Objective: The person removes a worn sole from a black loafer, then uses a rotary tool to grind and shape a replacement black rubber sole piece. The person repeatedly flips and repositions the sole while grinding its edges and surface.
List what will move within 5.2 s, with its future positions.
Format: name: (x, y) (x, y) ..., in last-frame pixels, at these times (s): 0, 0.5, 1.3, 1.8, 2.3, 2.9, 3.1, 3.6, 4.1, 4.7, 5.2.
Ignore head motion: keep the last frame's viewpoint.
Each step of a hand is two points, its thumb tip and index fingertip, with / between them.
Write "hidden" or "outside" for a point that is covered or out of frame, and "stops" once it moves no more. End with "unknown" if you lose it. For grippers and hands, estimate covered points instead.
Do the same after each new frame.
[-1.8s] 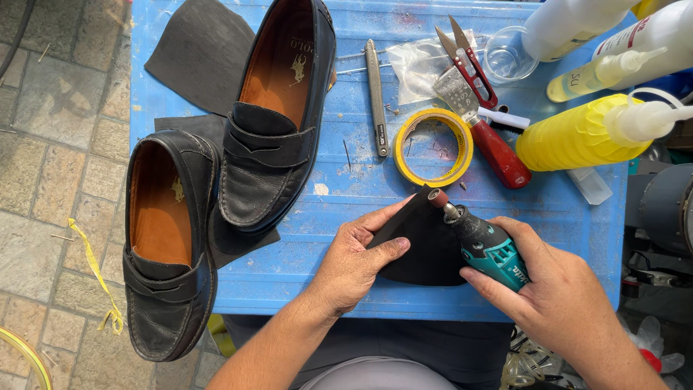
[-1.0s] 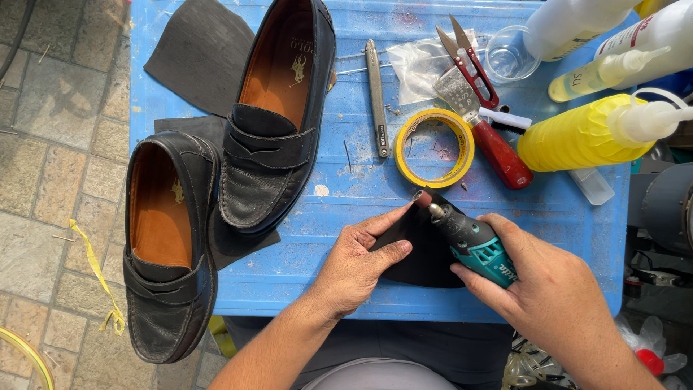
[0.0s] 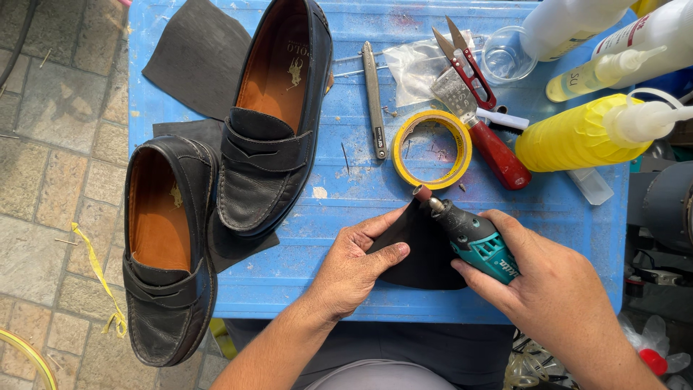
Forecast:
black rubber sole piece: (421, 249) (418, 250) (420, 250) (420, 251) (420, 251) (415, 252) (420, 243) (426, 244) (419, 236) (420, 231) (415, 235)
teal and black rotary tool: (478, 243) (469, 259) (478, 245) (483, 246) (477, 255) (461, 264) (491, 251) (489, 251) (471, 246) (452, 263) (460, 254)
left hand: (409, 250)/(414, 208) (410, 250)/(415, 213) (407, 252)/(413, 213) (408, 251)/(414, 211) (408, 252)/(413, 209) (406, 253)/(410, 208) (401, 255)/(402, 205) (417, 260)/(424, 227) (402, 244)/(412, 220) (404, 250)/(410, 220) (399, 264)/(407, 229)
right hand: (455, 269)/(485, 212) (452, 288)/(471, 225) (461, 271)/(487, 215) (468, 276)/(493, 217) (465, 285)/(486, 228) (444, 291)/(462, 230) (466, 277)/(491, 223) (464, 275)/(482, 227) (446, 270)/(479, 219) (439, 292)/(457, 225) (440, 282)/(466, 220)

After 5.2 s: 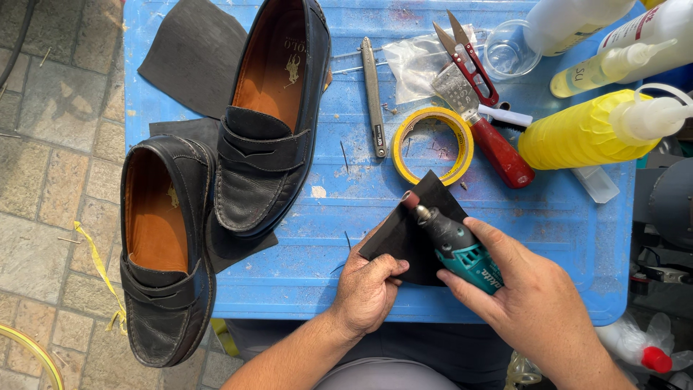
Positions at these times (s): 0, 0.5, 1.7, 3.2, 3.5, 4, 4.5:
black rubber sole piece: (417, 233) (427, 225) (414, 205) (439, 204) (440, 205) (438, 206) (428, 214)
teal and black rotary tool: (462, 252) (446, 275) (485, 231) (460, 267) (459, 269) (463, 266) (473, 230)
left hand: (401, 263)/(409, 227) (399, 273)/(409, 221) (410, 229)/(403, 196) (426, 253)/(416, 203) (427, 253)/(412, 199) (422, 253)/(405, 191) (422, 253)/(416, 203)
right hand: (442, 281)/(469, 218) (432, 306)/(443, 239) (473, 266)/(480, 195) (456, 301)/(451, 228) (458, 306)/(451, 228) (462, 300)/(456, 224) (458, 255)/(472, 190)

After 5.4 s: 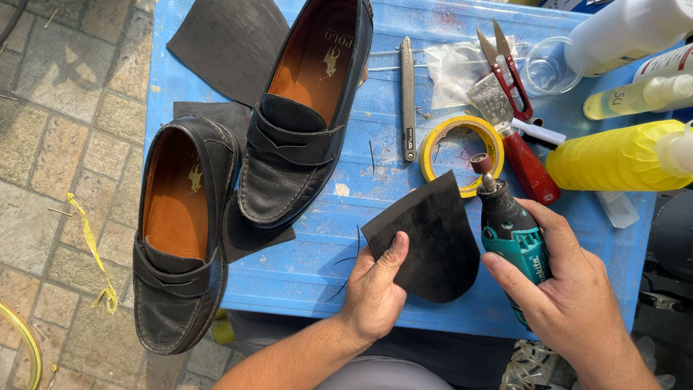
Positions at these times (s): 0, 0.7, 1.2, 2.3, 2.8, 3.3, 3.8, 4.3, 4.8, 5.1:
black rubber sole piece: (428, 237) (417, 237) (416, 238) (415, 232) (420, 244) (421, 221) (424, 216) (431, 213) (438, 213) (440, 213)
teal and black rotary tool: (511, 241) (483, 240) (469, 246) (455, 265) (470, 270) (460, 258) (458, 259) (453, 259) (440, 276) (441, 277)
left hand: (404, 231)/(419, 199) (399, 235)/(407, 194) (404, 242)/(411, 197) (414, 265)/(419, 214) (406, 254)/(410, 204) (404, 242)/(408, 197) (409, 240)/(413, 199) (410, 242)/(411, 198) stops
right hand: (488, 261)/(519, 207) (462, 259)/(490, 206) (449, 270)/(479, 213) (443, 297)/(464, 230) (450, 296)/(474, 229) (445, 287)/(468, 219) (441, 285)/(465, 220) (435, 286)/(459, 222) (429, 306)/(442, 238) (429, 310)/(442, 238)

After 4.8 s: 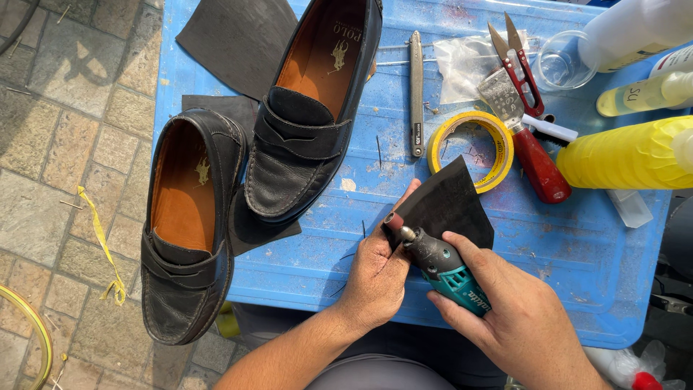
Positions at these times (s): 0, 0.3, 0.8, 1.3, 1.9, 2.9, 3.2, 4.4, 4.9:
black rubber sole piece: (446, 210) (448, 211) (447, 210) (447, 240) (456, 244) (430, 229) (429, 226) (440, 211) (442, 212)
teal and black rotary tool: (447, 274) (448, 276) (449, 275) (549, 268) (546, 272) (477, 266) (473, 257) (458, 264) (447, 270)
left hand: (418, 240)/(418, 191) (418, 243)/(420, 192) (420, 243)/(421, 193) (418, 267)/(437, 228) (436, 277)/(450, 246) (415, 236)/(427, 195) (415, 233)/(426, 196) (414, 234)/(422, 195) (413, 234)/(421, 191)
right hand: (435, 304)/(450, 236) (435, 308)/(449, 236) (436, 308)/(448, 233) (545, 304)/(518, 238) (546, 309)/(513, 236) (462, 294)/(475, 235) (453, 283)/(465, 217) (439, 292)/(453, 222) (432, 305)/(444, 236)

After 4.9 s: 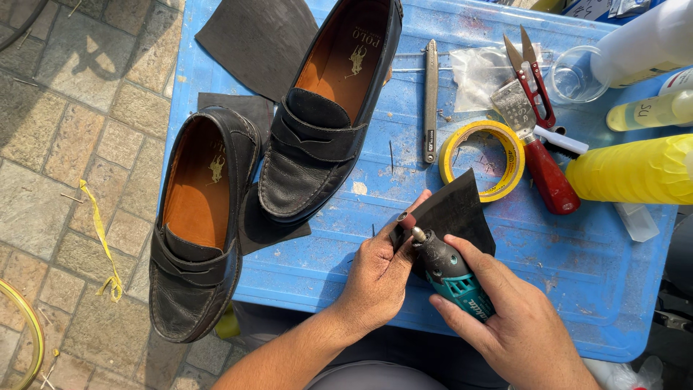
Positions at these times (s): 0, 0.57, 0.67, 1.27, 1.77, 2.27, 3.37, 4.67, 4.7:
black rubber sole piece: (450, 219) (450, 219) (451, 219) (436, 230) (434, 228) (432, 227) (461, 251) (433, 239) (432, 239)
teal and black rotary tool: (453, 277) (455, 274) (453, 277) (480, 264) (475, 264) (474, 263) (556, 280) (484, 294) (481, 290)
left hand: (420, 240)/(430, 198) (420, 239)/(427, 194) (418, 238)/(426, 196) (424, 240)/(430, 198) (421, 241)/(426, 201) (417, 241)/(425, 205) (443, 274)/(452, 249) (416, 252)/(415, 211) (415, 251)/(415, 211)
right hand: (436, 312)/(450, 243) (436, 303)/(454, 234) (436, 307)/(451, 237) (460, 289)/(480, 227) (459, 292)/(476, 224) (456, 287)/(475, 224) (563, 301)/(526, 239) (459, 321)/(474, 257) (459, 317)/(474, 255)

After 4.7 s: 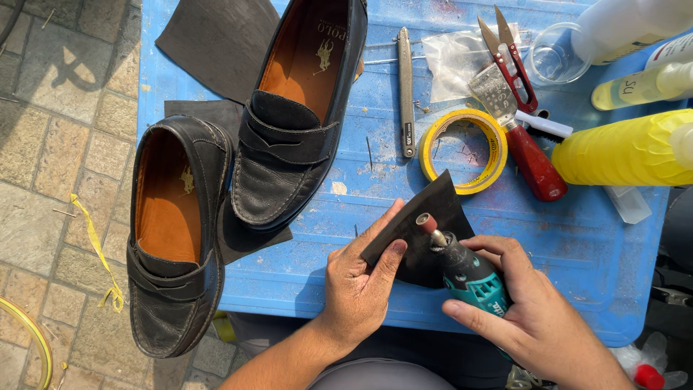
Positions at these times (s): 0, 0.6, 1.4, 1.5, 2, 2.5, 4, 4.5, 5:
black rubber sole piece: (419, 233) (420, 220) (431, 217) (431, 215) (430, 215) (431, 214) (417, 226) (417, 226) (421, 220)
teal and black rotary tool: (473, 282) (459, 259) (434, 282) (437, 278) (428, 285) (428, 288) (468, 257) (464, 259) (457, 263)
right hand: (452, 310)/(465, 245) (442, 290)/(451, 224) (419, 316)/(428, 248) (416, 309)/(426, 241) (415, 319)/(425, 250) (411, 324)/(420, 252) (447, 285)/(464, 222) (441, 285)/(458, 219) (436, 293)/(451, 225)

